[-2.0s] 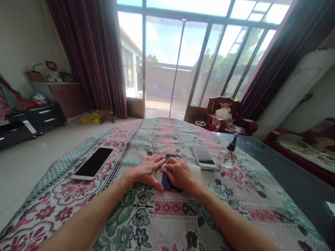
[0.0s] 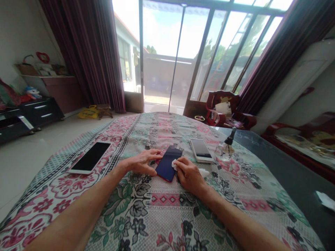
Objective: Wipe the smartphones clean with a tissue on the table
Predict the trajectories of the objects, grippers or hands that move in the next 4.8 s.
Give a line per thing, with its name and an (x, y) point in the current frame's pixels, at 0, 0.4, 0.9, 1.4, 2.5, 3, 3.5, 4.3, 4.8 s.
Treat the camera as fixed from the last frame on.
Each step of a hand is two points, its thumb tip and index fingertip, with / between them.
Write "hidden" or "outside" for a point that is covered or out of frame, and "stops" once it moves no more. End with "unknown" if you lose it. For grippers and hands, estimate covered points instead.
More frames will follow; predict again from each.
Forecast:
dark blue smartphone with red edge: (169, 163) (170, 159) (168, 160) (157, 161) (160, 157) (160, 158) (160, 158) (159, 157) (158, 154)
white tissue: (202, 172) (200, 172) (202, 172) (202, 173) (181, 154) (179, 155) (177, 158) (178, 157) (174, 150)
left hand: (155, 175)/(163, 158) (164, 175)/(163, 158) (161, 178)/(158, 163) (156, 172)/(160, 149) (164, 165)/(170, 149) (164, 166)/(170, 150) (163, 166)/(169, 150) (162, 165)/(168, 150) (160, 161)/(166, 147)
right hand: (178, 167)/(171, 164) (176, 169)/(169, 166) (177, 167)/(171, 165) (178, 167)/(172, 164) (183, 155)/(179, 152) (181, 157)/(176, 154) (179, 158)/(174, 155) (179, 159)/(174, 159) (175, 151)/(172, 148)

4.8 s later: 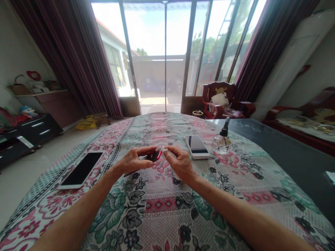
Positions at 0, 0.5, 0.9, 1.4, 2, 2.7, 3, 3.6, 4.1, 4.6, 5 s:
dark blue smartphone with red edge: (149, 157) (151, 158) (150, 158) (147, 158) (148, 158) (147, 157) (146, 156) (144, 157) (142, 156) (141, 170) (147, 170)
white tissue: (165, 151) (165, 153) (163, 153) (160, 156) (177, 177) (177, 181) (178, 184) (176, 181) (167, 160) (165, 162) (165, 164)
left hand: (151, 164)/(157, 148) (153, 164)/(158, 149) (153, 164)/(158, 149) (152, 164)/(157, 149) (151, 164)/(156, 148) (151, 164)/(157, 149) (149, 162)/(155, 148) (149, 164)/(157, 151) (152, 159)/(148, 150) (141, 149)/(138, 145) (132, 175)/(145, 149)
right hand: (166, 151)/(163, 149) (166, 153)/(163, 152) (166, 155)/(162, 155) (164, 159)/(160, 158) (168, 151)/(165, 149) (165, 155)/(161, 154) (163, 160)/(159, 160) (164, 154)/(161, 153) (169, 160)/(165, 162) (167, 163)/(163, 165) (167, 163)/(163, 164)

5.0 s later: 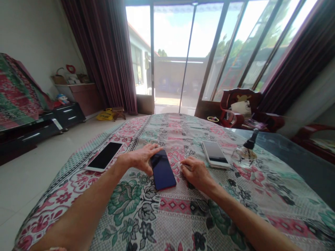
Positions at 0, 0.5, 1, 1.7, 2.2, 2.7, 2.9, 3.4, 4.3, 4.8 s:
dark blue smartphone with red edge: (162, 169) (166, 173) (163, 168) (163, 162) (164, 162) (164, 162) (165, 165) stops
white tissue: (181, 166) (179, 166) (180, 166) (186, 162) (179, 159) (187, 170) (196, 191) (196, 192) (188, 192) (189, 194)
left hand: (148, 170)/(162, 147) (160, 183)/(173, 167) (165, 179)/(164, 166) (164, 173)/(174, 158) (167, 174)/(177, 160) (166, 173)/(176, 158) (169, 177)/(177, 164) (169, 176)/(177, 166) (168, 175)/(176, 164) (169, 178)/(175, 167)
right hand: (183, 165)/(179, 166) (184, 164)/(179, 165) (183, 166)/(179, 166) (181, 160)/(178, 158) (179, 161)/(176, 160) (178, 165)/(174, 162) (182, 159)/(178, 158) (181, 162)/(177, 160) (178, 161)/(175, 162) (179, 162)/(178, 164)

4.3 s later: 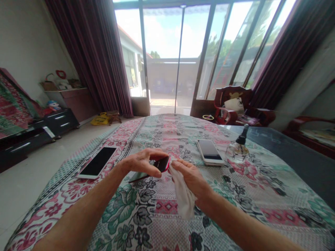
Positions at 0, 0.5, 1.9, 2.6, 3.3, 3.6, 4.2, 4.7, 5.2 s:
dark blue smartphone with red edge: (158, 166) (159, 167) (158, 169) (154, 169) (155, 173) (155, 174) (158, 173) (161, 167) (162, 164)
white tissue: (183, 192) (184, 194) (188, 193) (194, 188) (207, 201) (193, 207) stops
left hand: (162, 177)/(170, 165) (163, 179)/(170, 168) (164, 184)/(172, 166) (141, 164)/(152, 144) (143, 154)/(147, 149) (143, 156)/(145, 152) (151, 156)/(151, 150) (157, 158)/(160, 154) (160, 155)/(163, 150)
right hand: (171, 162)/(169, 163) (172, 162)/(173, 164) (174, 160)/(174, 162) (179, 160)/(177, 163) (176, 186)/(175, 192) (174, 186)/(171, 190) (169, 176)/(161, 172) (172, 169)/(168, 164) (172, 171)/(168, 163)

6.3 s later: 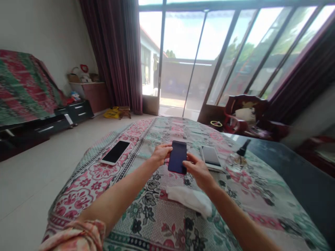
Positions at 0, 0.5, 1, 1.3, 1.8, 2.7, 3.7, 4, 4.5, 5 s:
dark blue smartphone with red edge: (177, 157) (198, 163) (213, 155) stops
white tissue: (189, 199) (189, 199) (189, 199) (189, 199) (189, 199) (189, 199) (189, 199) (189, 199) (172, 197) (189, 188)
white smartphone with black screen: (116, 152) (116, 152) (116, 152) (116, 152) (116, 152) (116, 152) (141, 157) (162, 167) (169, 170) (174, 171)
left hand: (175, 149)/(176, 146) (192, 160)/(193, 152) (211, 153)/(211, 146) (210, 153)/(210, 148) (210, 153)/(209, 150) (141, 140)/(142, 133) (140, 165)/(141, 151) (157, 175)/(166, 158) (161, 183)/(163, 161) (169, 185)/(168, 169)
right hand: (183, 162)/(180, 155) (205, 170)/(200, 162) (219, 159)/(220, 154) (216, 160)/(218, 155) (215, 162)/(218, 156) (199, 171)/(195, 162) (173, 168)/(170, 169) (177, 183)/(174, 186) (176, 198)/(169, 193) (188, 179)/(184, 177)

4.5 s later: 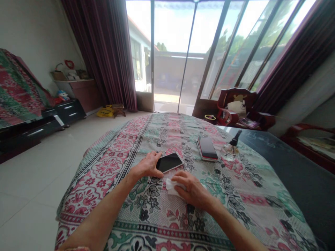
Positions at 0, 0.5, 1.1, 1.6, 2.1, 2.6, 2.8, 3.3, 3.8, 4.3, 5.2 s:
white tissue: (173, 186) (188, 178) (184, 153) (204, 168) (191, 173) (195, 168) (201, 168) (194, 173) (175, 158) (202, 164) (203, 166)
white smartphone with black screen: (169, 163) (174, 164) (175, 164) (172, 166) (177, 162) (172, 167) (173, 166) (176, 162) (172, 167) (174, 164) (172, 160)
left hand: (162, 175)/(162, 155) (170, 176)/(167, 162) (174, 176)/(167, 166) (168, 179)/(166, 169) (160, 168)/(163, 169) (161, 168)/(163, 168) (161, 168)/(163, 168) (160, 168)/(163, 168) (161, 168)/(163, 168) (162, 164)/(163, 164) (165, 167)/(163, 154)
right hand: (177, 187)/(170, 183) (187, 170)/(183, 167) (188, 154)/(184, 152) (182, 156)/(181, 157) (168, 165)/(168, 168) (174, 156)/(174, 160) (179, 153)/(178, 156) (170, 164)/(170, 167) (174, 157)/(174, 159) (179, 154)/(178, 155) (180, 154)/(180, 156)

